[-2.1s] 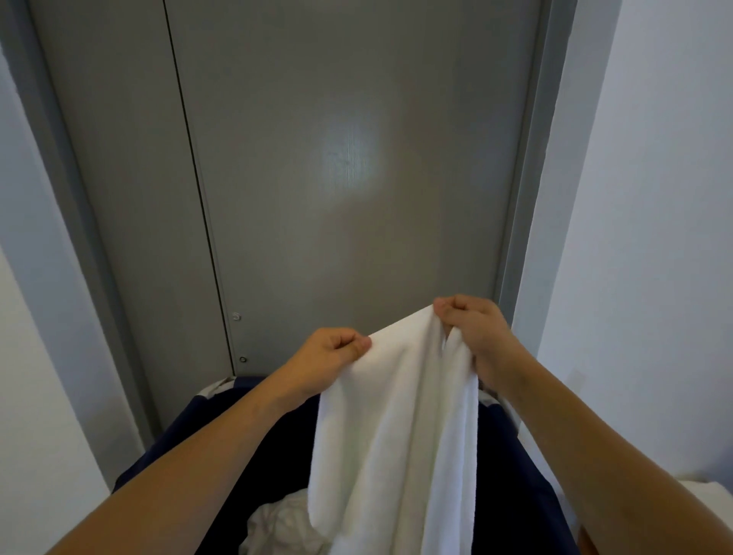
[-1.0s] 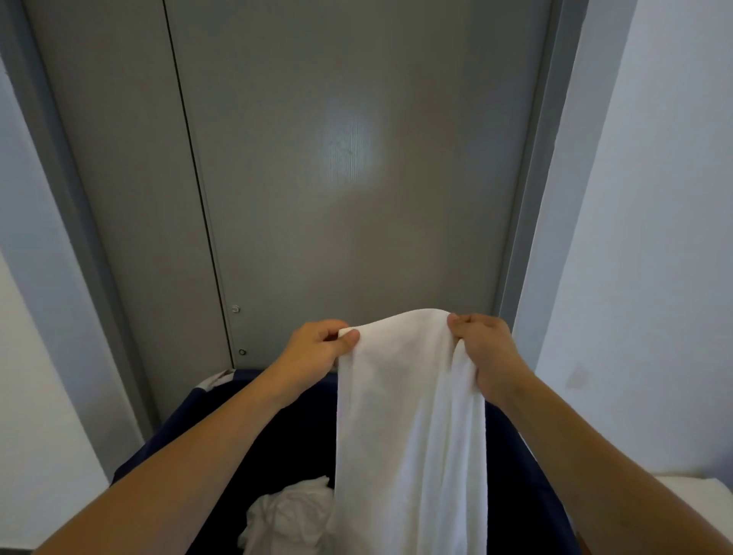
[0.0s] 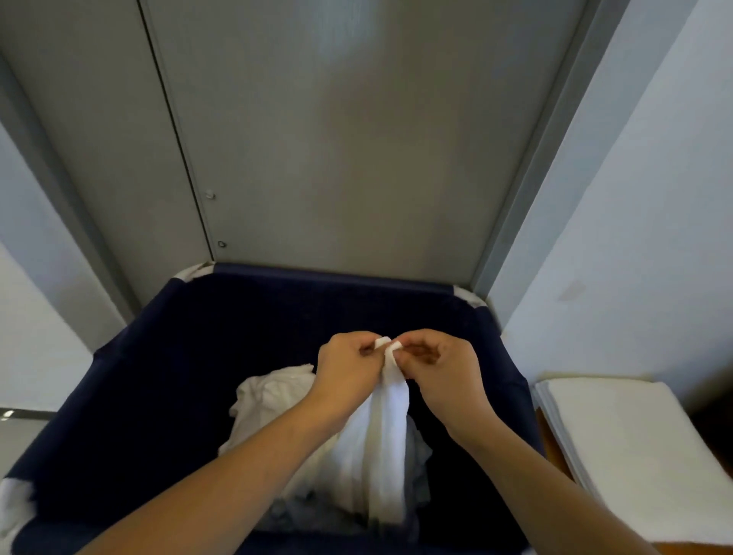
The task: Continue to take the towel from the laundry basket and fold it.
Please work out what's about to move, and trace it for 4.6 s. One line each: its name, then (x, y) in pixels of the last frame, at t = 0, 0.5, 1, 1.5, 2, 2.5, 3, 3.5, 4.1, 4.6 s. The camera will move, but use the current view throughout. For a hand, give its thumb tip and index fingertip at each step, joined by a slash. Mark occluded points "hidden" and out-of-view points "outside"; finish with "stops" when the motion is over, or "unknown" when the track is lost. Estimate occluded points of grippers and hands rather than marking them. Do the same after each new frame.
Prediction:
white towel: (376, 441) (344, 454) (331, 468) (304, 453) (320, 394) (267, 339) (251, 321) (290, 305) (313, 352) (334, 374)
left hand: (389, 349)/(398, 356) (352, 380)/(365, 379) (339, 429)/(342, 425) (298, 421)/(301, 427) (275, 287)/(285, 286) (224, 153)/(234, 162) (148, 152)/(165, 159) (194, 141)/(209, 144) (313, 180)/(296, 207) (349, 281)/(344, 275)
right hand: (395, 353)/(391, 343) (359, 390)/(369, 391) (337, 431)/(344, 428) (298, 450)/(316, 447) (278, 325)/(286, 317) (263, 291)/(284, 308) (301, 229)/(316, 251) (316, 218)/(332, 245) (361, 274)/(364, 295) (370, 285)/(357, 287)

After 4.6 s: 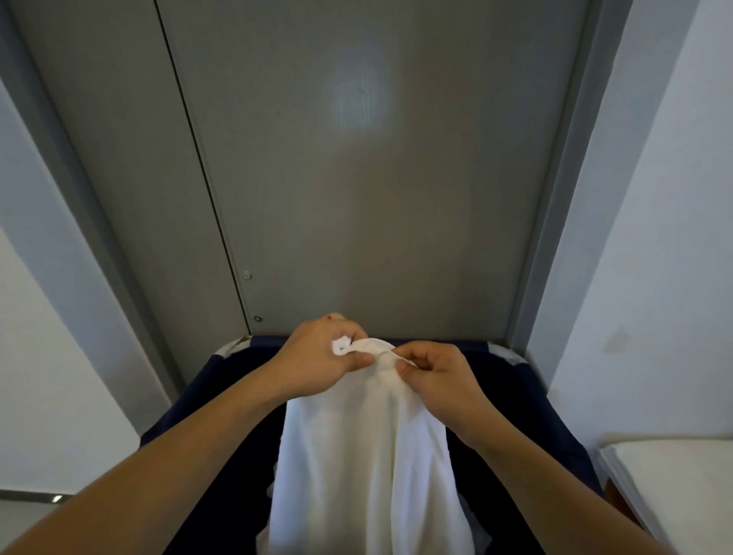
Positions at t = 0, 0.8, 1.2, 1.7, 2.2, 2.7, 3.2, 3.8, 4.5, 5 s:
white towel: (366, 458) (391, 478) (382, 480) (376, 487) (371, 481) (377, 480) (403, 492) (382, 470) (369, 472) (383, 474)
left hand: (376, 358)/(370, 352) (419, 390)/(406, 359) (400, 364)/(392, 368) (396, 368)/(390, 372) (373, 378)/(374, 383) (342, 376)/(349, 379) (409, 389)/(394, 387) (379, 356)/(370, 364) (354, 361)/(348, 368) (344, 376)/(342, 389)
right hand: (396, 360)/(383, 364) (402, 368)/(411, 355) (399, 411)/(407, 397) (390, 417)/(399, 383) (413, 434)/(415, 445) (431, 404)/(424, 398) (409, 372)/(408, 372) (420, 418)/(435, 406) (413, 420)/(414, 423) (444, 402)/(433, 398)

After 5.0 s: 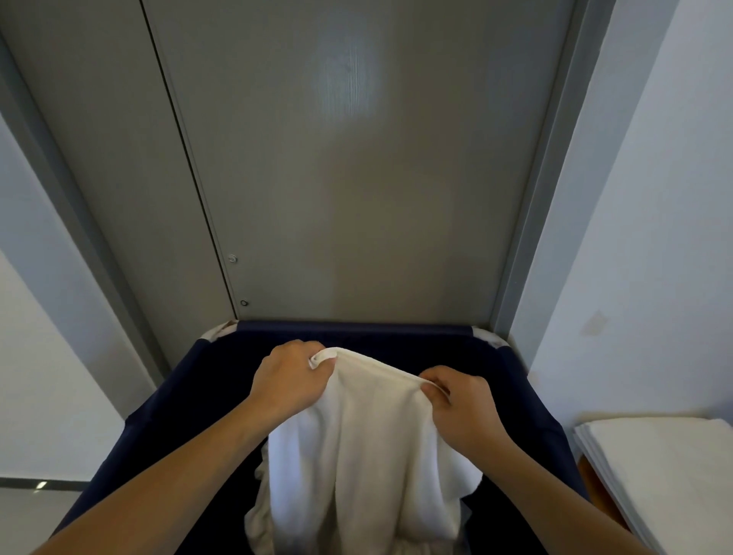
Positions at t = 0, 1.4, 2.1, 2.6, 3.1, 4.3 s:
white towel: (366, 449) (352, 439) (354, 439) (331, 437) (307, 438) (287, 442)
left hand: (329, 355)/(328, 368) (343, 335)/(342, 331) (327, 342)/(326, 335) (322, 338)/(322, 335) (314, 334)/(314, 329) (272, 341)/(272, 337)
right hand: (427, 379)/(417, 376) (420, 393)/(427, 399) (446, 398)/(449, 395) (421, 420)/(419, 399) (364, 459)/(379, 421) (374, 430)/(377, 414)

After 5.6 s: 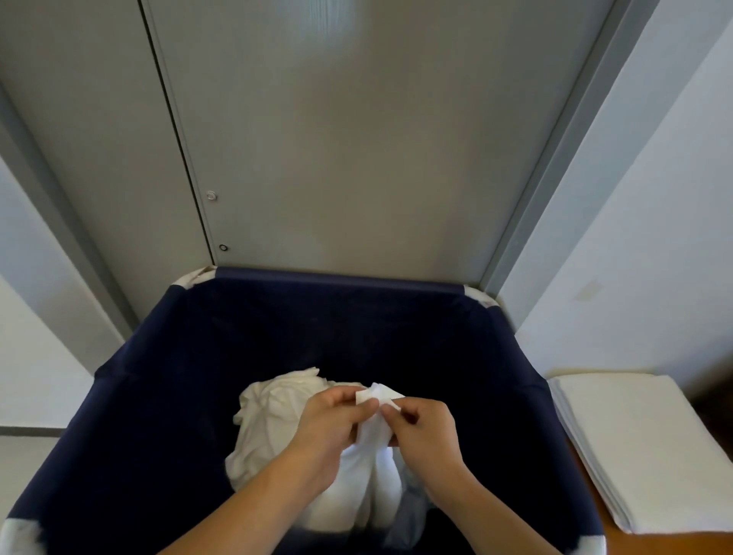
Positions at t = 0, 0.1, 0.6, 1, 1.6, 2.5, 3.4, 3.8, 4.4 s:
white towel: (364, 463) (375, 471) (399, 480) (395, 444) (421, 384) (503, 381) hidden hidden outside
left hand: (375, 404)/(376, 398) (385, 412)/(381, 408) (404, 439)/(408, 425) (387, 378)/(397, 361) (375, 282)/(386, 268) (340, 168)/(336, 160) unknown
right hand: (381, 405)/(385, 431) (386, 407)/(387, 431) (416, 461)/(392, 445) (432, 446)/(441, 412) (467, 383)/(463, 375) (689, 229)/(675, 238) unknown

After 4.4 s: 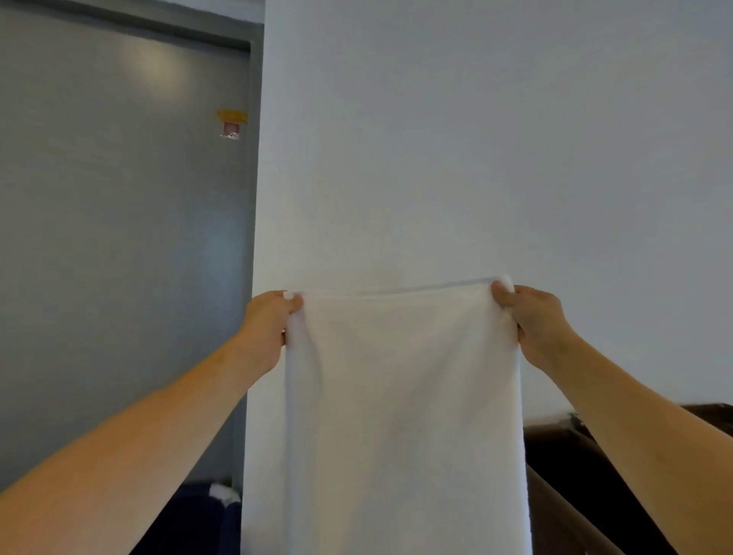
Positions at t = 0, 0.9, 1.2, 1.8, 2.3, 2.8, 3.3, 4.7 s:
white towel: (403, 421) outside outside outside outside outside outside outside
left hand: (299, 302)/(299, 297) outside outside outside outside outside outside outside
right hand: (490, 288)/(489, 295) outside outside (445, 540)/(450, 549) outside outside outside outside

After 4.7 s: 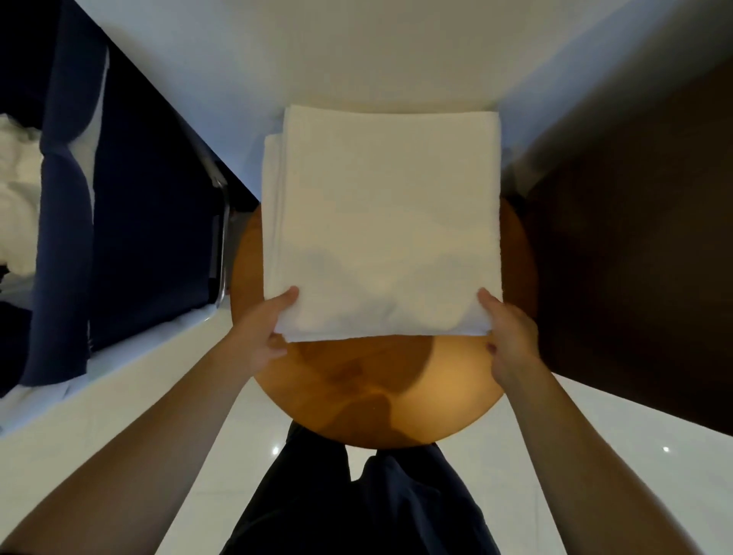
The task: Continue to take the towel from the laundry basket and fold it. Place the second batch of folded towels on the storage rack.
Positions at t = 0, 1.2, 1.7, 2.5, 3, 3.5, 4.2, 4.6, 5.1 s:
white towel: (389, 223) (387, 217) (388, 226) (388, 226) (386, 263) (381, 344) outside hidden outside
stack of folded white towels: (273, 217) (273, 217) (273, 217) (273, 217) (381, 249) (379, 347) hidden hidden hidden
left hand: (303, 287)/(285, 298) (304, 280)/(297, 297) (352, 253)/(319, 213) (360, 172)/(340, 137) (328, 209)/(304, 197) (339, 289)/(330, 284) unknown
right hand: (478, 289)/(485, 300) (491, 278)/(480, 282) (427, 240)/(462, 207) (412, 171)/(436, 139) (450, 206)/(466, 214) (465, 321)/(482, 316) unknown

